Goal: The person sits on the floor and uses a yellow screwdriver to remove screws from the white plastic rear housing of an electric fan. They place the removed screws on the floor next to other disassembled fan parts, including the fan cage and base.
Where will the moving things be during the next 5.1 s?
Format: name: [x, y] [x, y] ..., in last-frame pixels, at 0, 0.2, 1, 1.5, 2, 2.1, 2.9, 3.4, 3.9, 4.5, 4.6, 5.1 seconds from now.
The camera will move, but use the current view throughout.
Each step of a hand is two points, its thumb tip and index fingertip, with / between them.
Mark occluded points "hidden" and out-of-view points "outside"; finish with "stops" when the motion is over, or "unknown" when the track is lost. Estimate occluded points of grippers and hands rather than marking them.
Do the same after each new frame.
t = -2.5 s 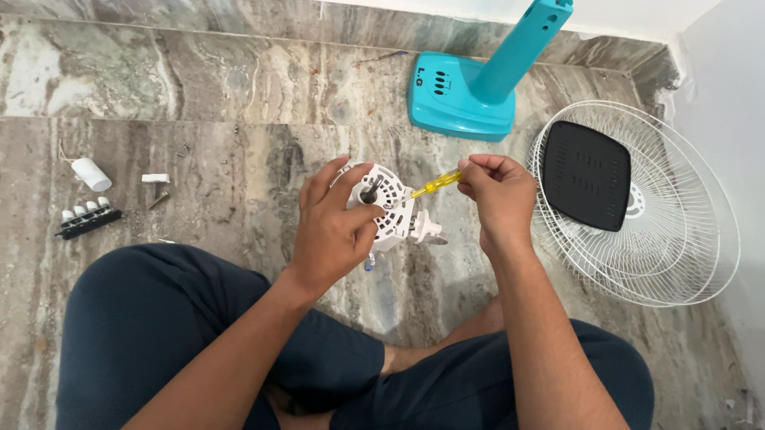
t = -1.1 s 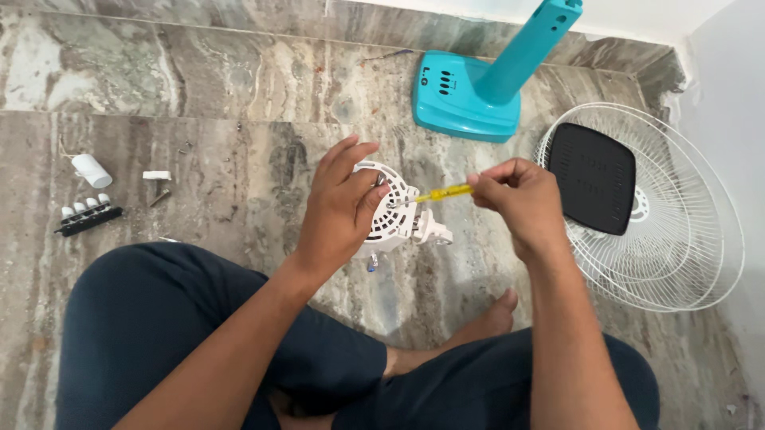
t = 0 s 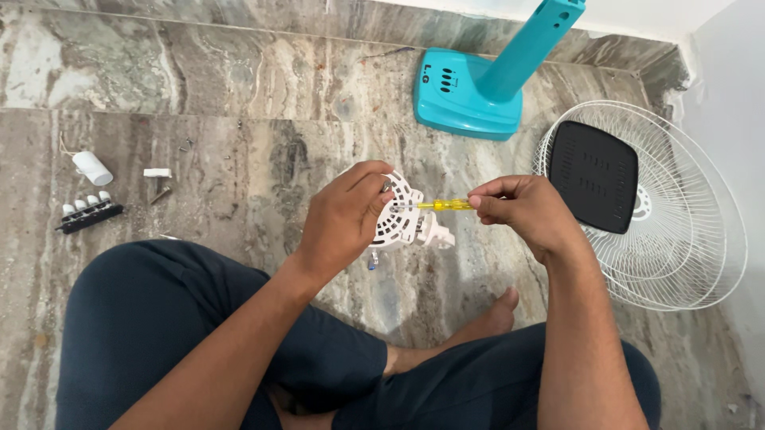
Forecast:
yellow screwdriver: [442, 204] [442, 204] [442, 204] [442, 205] [440, 199] [440, 198] [442, 183] [432, 183] [429, 185] [425, 182] stops
right hand: [472, 202]/[471, 202] [471, 203]/[470, 201] [473, 202]/[469, 198] [472, 199]/[468, 199] [468, 186]/[466, 185] [468, 187]/[469, 184] [468, 158]/[473, 147] [445, 169]/[455, 153] [438, 170]/[449, 155] [441, 175]/[442, 160] stops

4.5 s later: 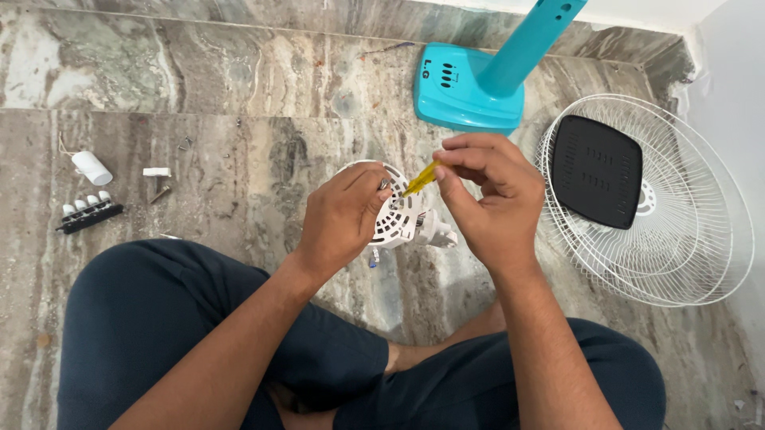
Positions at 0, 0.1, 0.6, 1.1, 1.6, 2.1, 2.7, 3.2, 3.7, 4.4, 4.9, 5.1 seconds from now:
yellow screwdriver: [423, 178] [423, 178] [421, 178] [422, 176] [421, 179] [421, 177] [450, 191] [416, 205] [412, 202] [406, 203] stops
right hand: [440, 171]/[441, 155] [437, 171]/[441, 152] [439, 175]/[438, 151] [436, 174]/[439, 146] [432, 177]/[431, 153] [436, 177]/[429, 151] [416, 198]/[421, 182] [393, 213]/[400, 205] [393, 211]/[398, 204] [393, 208]/[404, 207] stops

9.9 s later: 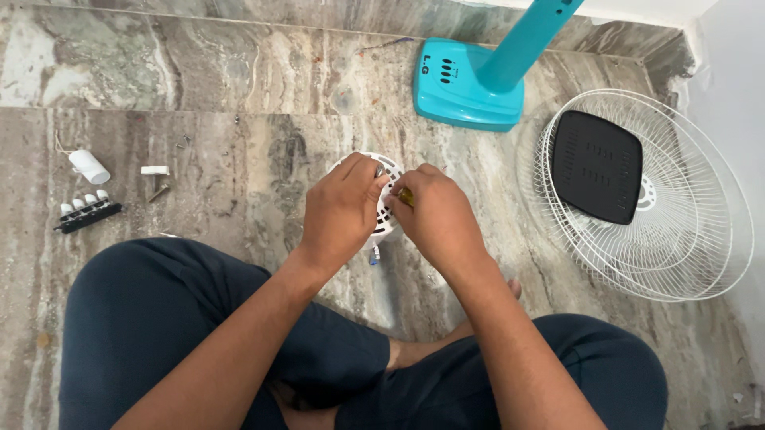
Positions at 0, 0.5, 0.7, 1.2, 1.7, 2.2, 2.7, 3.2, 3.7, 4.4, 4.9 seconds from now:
yellow screwdriver: [406, 196] [404, 198] [407, 197] [404, 196] [408, 196] [402, 197] [406, 200] [397, 195] [442, 210] [425, 217] [406, 232]
white fan motor housing: [375, 198] [372, 198] [373, 198] [373, 198] [372, 198] [375, 198] [375, 199] [372, 199] [376, 198] [362, 181] [362, 181]
small metal screw: hidden hidden hidden hidden hidden hidden hidden hidden [420, 174] [402, 166] [397, 165]
left hand: [388, 175]/[378, 176] [387, 176]/[380, 177] [387, 175]/[379, 178] [387, 175]/[380, 176] [386, 175]/[377, 177] [387, 177]/[378, 177] [388, 177]/[378, 179] [392, 180]/[382, 179] [395, 187]/[389, 148] [398, 173]/[400, 161] [390, 165]/[389, 154]
right hand: [389, 200]/[400, 197] [390, 205]/[390, 190] [391, 200]/[397, 194] [390, 201]/[399, 198] [390, 202]/[397, 195] [395, 201]/[392, 193] [394, 200]/[403, 203] [397, 202]/[405, 191] [429, 165]/[424, 172] [415, 167]/[402, 169] [405, 168]/[394, 164]

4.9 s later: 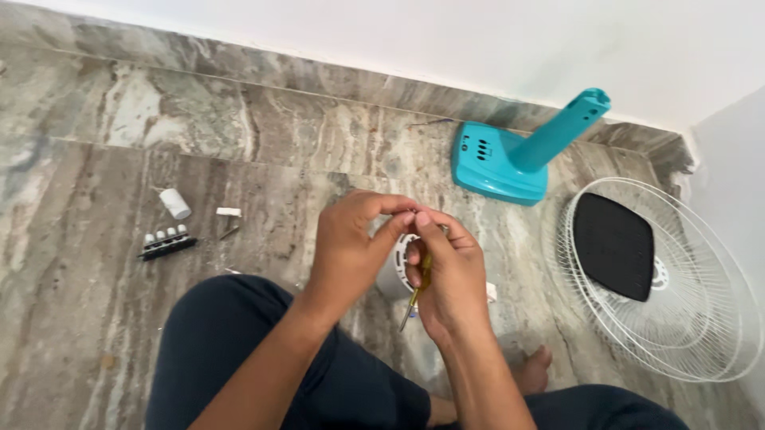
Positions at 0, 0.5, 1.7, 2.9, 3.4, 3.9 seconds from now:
yellow screwdriver: [422, 277] [380, 225] [375, 217] [459, 258] [464, 227] [454, 227]
white fan motor housing: [412, 268] [412, 268] [412, 268] [412, 268] [394, 254] [383, 253]
small metal screw: [415, 214] [347, 209] [355, 222] hidden hidden hidden
left hand: [409, 215]/[409, 204] [341, 207]/[347, 207] [340, 218]/[348, 210] [406, 217]/[407, 197] [396, 241]/[393, 234] [402, 240]/[385, 231]
right hand: [422, 216]/[411, 211] [349, 211]/[352, 212] [357, 223]/[364, 215] [461, 212]/[450, 225] [455, 223]/[479, 205] [446, 217]/[469, 196]

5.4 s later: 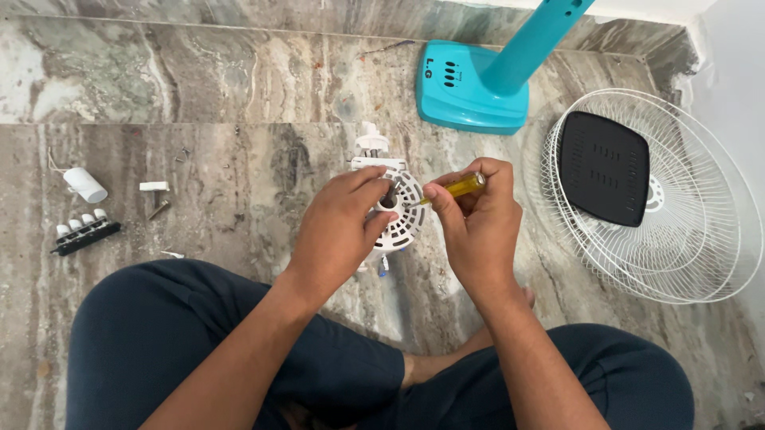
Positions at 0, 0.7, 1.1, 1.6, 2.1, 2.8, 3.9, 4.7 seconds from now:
yellow screwdriver: [448, 191] [441, 192] [443, 187] [441, 187] [441, 187] [437, 184] [429, 180] [434, 176]
right hand: [431, 185]/[465, 173] [421, 188]/[451, 161] [425, 181]/[454, 144] [421, 185]/[443, 153] [429, 182]/[434, 150] [420, 178]/[462, 143] [436, 173]/[437, 143] [447, 172]/[450, 146]

